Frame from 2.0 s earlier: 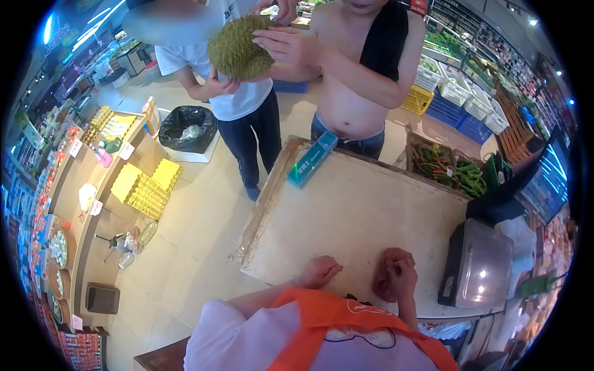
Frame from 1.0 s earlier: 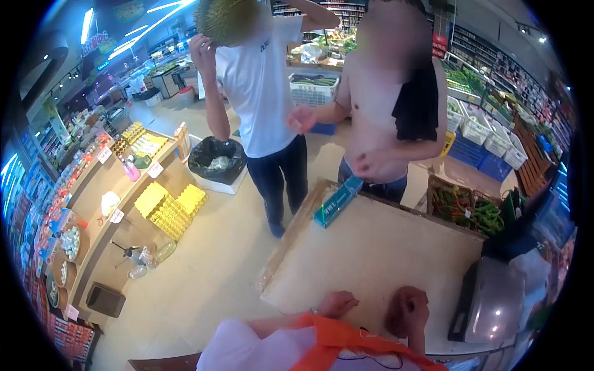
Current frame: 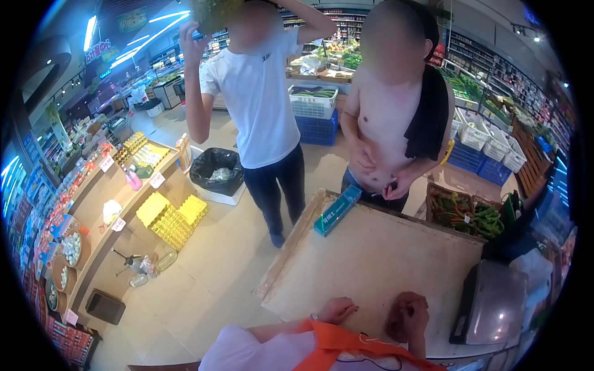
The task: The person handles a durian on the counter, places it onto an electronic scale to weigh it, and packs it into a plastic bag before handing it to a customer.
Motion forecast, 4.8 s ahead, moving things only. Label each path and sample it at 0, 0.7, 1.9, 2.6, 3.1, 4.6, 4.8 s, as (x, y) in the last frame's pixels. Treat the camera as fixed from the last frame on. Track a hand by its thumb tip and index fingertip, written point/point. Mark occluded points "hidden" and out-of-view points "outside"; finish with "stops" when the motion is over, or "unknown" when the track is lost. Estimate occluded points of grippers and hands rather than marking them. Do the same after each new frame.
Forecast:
left hand: (356, 308)/(352, 309) (355, 308)/(349, 310) (354, 323)/(354, 321) (352, 320)/(351, 318) stops
right hand: (401, 310)/(409, 308) (401, 305)/(409, 306) (412, 296)/(415, 292) (410, 276)/(412, 272) (398, 268)/(400, 262) (388, 263)/(386, 261) (388, 263)/(385, 261)

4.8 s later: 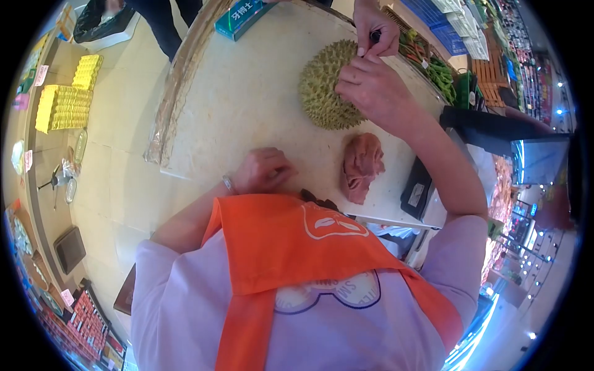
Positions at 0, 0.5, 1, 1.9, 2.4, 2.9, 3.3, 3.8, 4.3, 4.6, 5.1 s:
right hand: (353, 97)/(350, 93) (356, 89)/(352, 84) (338, 88)/(336, 80) (334, 84)/(338, 80) (340, 99)/(334, 88) (333, 95)/(330, 88) (335, 92)/(334, 91) (326, 100)/(323, 93) (323, 100)/(320, 92) (321, 100)/(318, 91) (372, 175)/(376, 164)

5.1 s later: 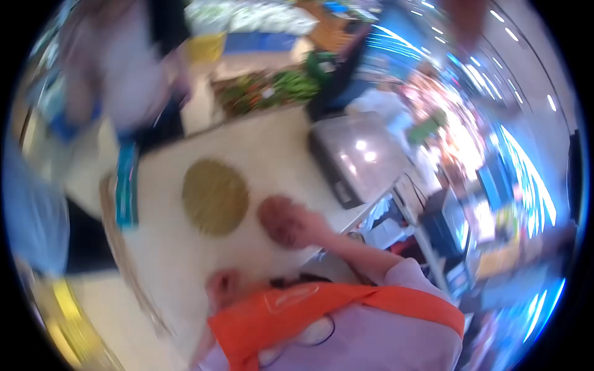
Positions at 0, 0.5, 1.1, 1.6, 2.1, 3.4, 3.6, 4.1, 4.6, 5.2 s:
reddish-brown cloth: (281, 220) (284, 220) (284, 220) (284, 220) (284, 220) (284, 220) (284, 220) (281, 243) (219, 272) (211, 243)
left hand: (230, 275)/(230, 277) (297, 256)/(298, 261) (381, 253)/(377, 264) (380, 233)/(379, 220) (468, 237)/(461, 241) (327, 240)/(318, 241) (307, 242)/(297, 238) (283, 248)/(276, 243) (213, 279)/(211, 277) (212, 247)/(201, 241)
right hand: (287, 225)/(284, 216) (333, 261)/(331, 260) (385, 264)/(379, 273) (378, 245)/(375, 234) (378, 233)/(371, 224) (372, 213)/(363, 213) (326, 202)/(314, 200) (294, 238)/(286, 237) (254, 176)/(251, 171) (243, 188)/(236, 185)

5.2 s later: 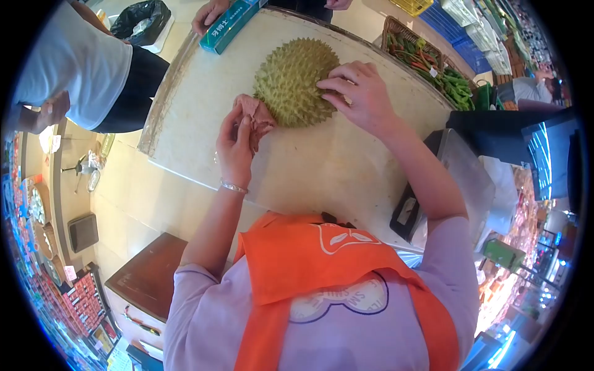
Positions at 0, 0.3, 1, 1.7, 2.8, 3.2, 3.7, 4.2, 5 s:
reddish-brown cloth: (253, 118) (254, 106) (251, 92) stops
left hand: (247, 118)/(245, 106) (248, 107)/(248, 95) (244, 94)/(247, 83) stops
right hand: (329, 97)/(326, 86) (327, 92)/(322, 83) (322, 88)/(318, 78) (331, 75)/(331, 65) (328, 77)/(328, 64) (327, 76)/(331, 67) (325, 75)/(331, 68) (325, 76)/(331, 67) (318, 74)/(321, 67)

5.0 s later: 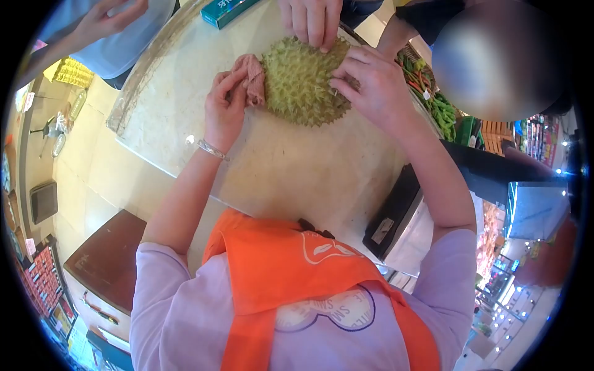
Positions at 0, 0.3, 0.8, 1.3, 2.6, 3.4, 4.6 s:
green spiky durian: (307, 81) (309, 81) (306, 81) (307, 82) (307, 77) (307, 82) (439, 229)
reddish-brown cloth: (250, 80) (250, 79) (252, 80) (252, 78) (229, 87) (237, 88) (408, 190)
left hand: (241, 86)/(247, 72) (242, 85)/(247, 72) (243, 86)/(247, 72) (244, 85)/(247, 72) (227, 84)/(230, 72) (248, 80)/(250, 68) (433, 225)/(435, 214)
right hand: (337, 83)/(343, 76) (335, 85)/(339, 73) (330, 81)/(335, 73) (331, 89)/(337, 78) (380, 95)/(375, 90) (359, 80)/(349, 77) (443, 242)/(443, 229)

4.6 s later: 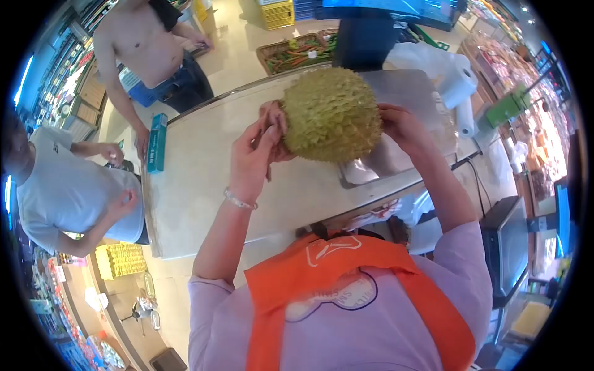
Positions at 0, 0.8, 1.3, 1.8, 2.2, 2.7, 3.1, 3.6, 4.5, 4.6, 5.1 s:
green spiky durian: (330, 115) (410, 117) stops
reddish-brown cloth: (275, 132) (288, 113) (269, 173) stops
translucent white plastic bag: hidden hidden hidden hidden hidden hidden hidden hidden (365, 217) (365, 216) (377, 251)
left hand: (273, 129)/(279, 121) (294, 119)/(290, 110) (296, 202)/(284, 190) (298, 203)/(284, 193) (301, 200)/(291, 188) (301, 202)/(295, 187) (305, 204)/(297, 192) (335, 259)/(337, 252) (339, 283)/(339, 275) (337, 286)/(336, 278) (355, 275)/(347, 264)
right hand: (381, 110)/(370, 105) (459, 130)/(451, 116) (442, 50)/(436, 42) (469, 73)/(470, 60) (405, 219)/(404, 219) (379, 217)/(378, 217) (385, 218)/(387, 222) (387, 257)/(387, 259) (368, 209)/(367, 208) (368, 208)/(367, 208) (381, 253)/(380, 255)

